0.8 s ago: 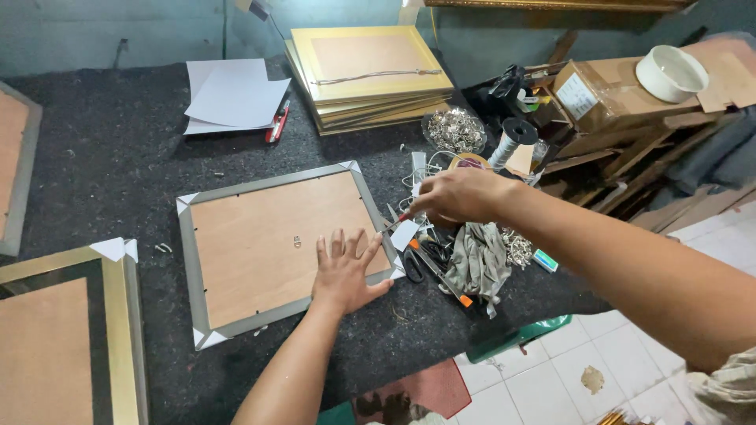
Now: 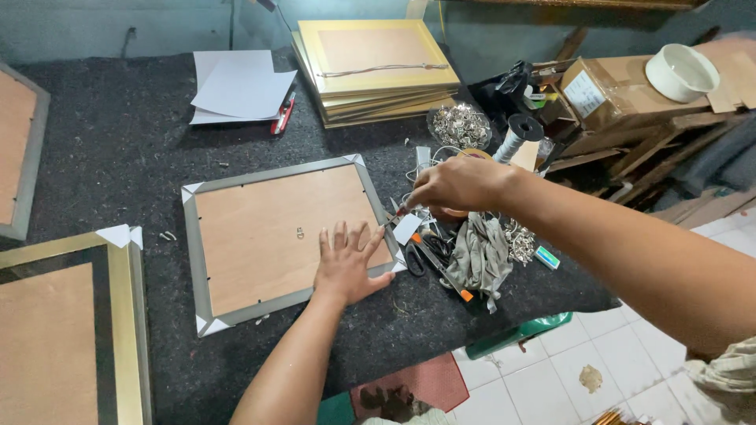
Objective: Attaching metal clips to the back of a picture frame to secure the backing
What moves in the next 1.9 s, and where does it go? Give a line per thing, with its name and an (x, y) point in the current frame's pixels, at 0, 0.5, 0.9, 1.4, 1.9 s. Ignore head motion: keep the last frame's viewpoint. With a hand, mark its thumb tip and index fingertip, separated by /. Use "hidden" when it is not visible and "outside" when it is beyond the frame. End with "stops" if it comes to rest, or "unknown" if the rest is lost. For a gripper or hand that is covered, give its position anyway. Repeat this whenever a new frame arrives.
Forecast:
right hand: (425, 202)/(411, 210) (422, 193)/(413, 197) (420, 191)/(448, 219) (415, 199)/(430, 202) (435, 203)/(425, 202)

